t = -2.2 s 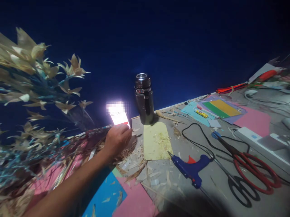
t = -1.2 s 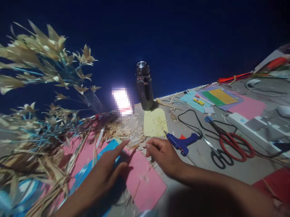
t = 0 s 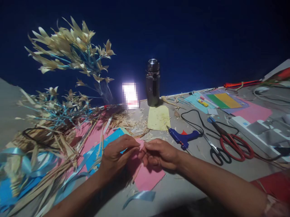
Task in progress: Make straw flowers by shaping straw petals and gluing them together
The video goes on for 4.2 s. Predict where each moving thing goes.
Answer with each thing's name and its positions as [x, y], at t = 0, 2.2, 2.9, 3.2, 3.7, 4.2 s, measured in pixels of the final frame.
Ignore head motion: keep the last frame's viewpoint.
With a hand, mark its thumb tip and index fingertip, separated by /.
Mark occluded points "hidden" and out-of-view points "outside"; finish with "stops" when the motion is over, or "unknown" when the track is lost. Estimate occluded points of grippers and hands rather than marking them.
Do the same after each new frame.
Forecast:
long light blue ribbon: [72, 180] [72, 180] [72, 180] [72, 180] [61, 191] outside
left hand: [137, 148]/[140, 150] [126, 176]/[132, 185] [32, 181]/[39, 177] [62, 164]/[66, 166] [65, 175]/[61, 185] [81, 183]/[90, 179]
right hand: [143, 145]/[141, 157] [146, 153]/[140, 154] [141, 180]/[136, 184] [139, 181]/[140, 187] [138, 179]/[140, 185] [134, 178]/[133, 179]

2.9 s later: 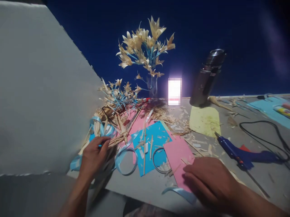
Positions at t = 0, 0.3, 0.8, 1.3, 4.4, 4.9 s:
long light blue ribbon: [119, 157] [119, 157] [119, 153] [103, 179] hidden hidden
left hand: [108, 139]/[110, 139] [122, 134]/[123, 137] [122, 143]/[119, 149] [140, 154]/[144, 153] unknown
right hand: [190, 175]/[185, 176] [188, 175]/[186, 181] [185, 173]/[185, 179] [184, 170]/[178, 170] outside outside

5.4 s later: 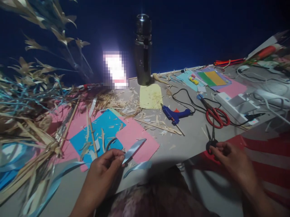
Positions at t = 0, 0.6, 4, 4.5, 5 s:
black-handled scissors: [212, 142] [156, 173] [203, 123] [199, 121] [199, 121]
long light blue ribbon: [61, 170] [52, 189] [74, 176] [72, 180] [70, 129]
short light blue ribbon piece: hidden hidden [130, 143] [135, 149] [139, 128]
left hand: [125, 155]/[122, 159] [123, 158]/[120, 161] [126, 157]/[129, 159] [128, 167]/[134, 168] [71, 120]/[78, 119]
right hand: [212, 146]/[217, 147] [159, 194]/[160, 189] [210, 130]/[212, 130] [134, 144]/[140, 141] [135, 117]/[144, 120]

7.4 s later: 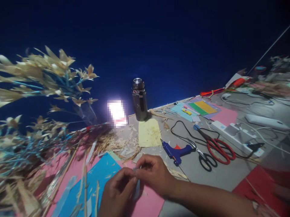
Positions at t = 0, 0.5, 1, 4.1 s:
short light blue ribbon piece: [137, 184] [137, 179] [140, 170] [132, 190]
left hand: [139, 176]/[136, 182] [137, 176]/[136, 190] [137, 177]/[134, 187] unknown
right hand: [131, 174]/[136, 173] [133, 171]/[136, 169] [137, 160]/[142, 162] [179, 198]/[173, 193]

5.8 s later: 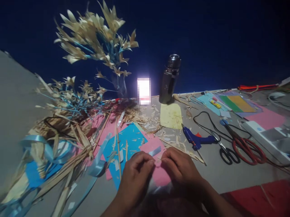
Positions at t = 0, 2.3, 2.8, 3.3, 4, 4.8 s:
pale straw strip: hidden hidden hidden [121, 129] [154, 160] [148, 162]

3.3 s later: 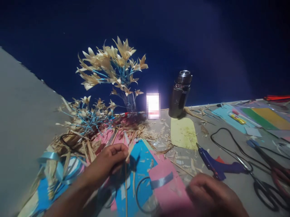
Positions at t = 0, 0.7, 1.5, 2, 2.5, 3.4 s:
pale straw strip: [130, 151] [167, 194] [160, 194] [162, 189] [134, 166] [152, 177]
left hand: [132, 150]/[127, 157] [166, 194]/[165, 204] [160, 199]/[157, 207] [164, 193]/[158, 204] [141, 167]/[139, 176] [154, 174]/[155, 178]
right hand: [195, 185]/[195, 195] [166, 198]/[171, 199] [165, 198]/[170, 205] [162, 200]/[173, 205] [167, 185]/[173, 190] [154, 186]/[156, 189]

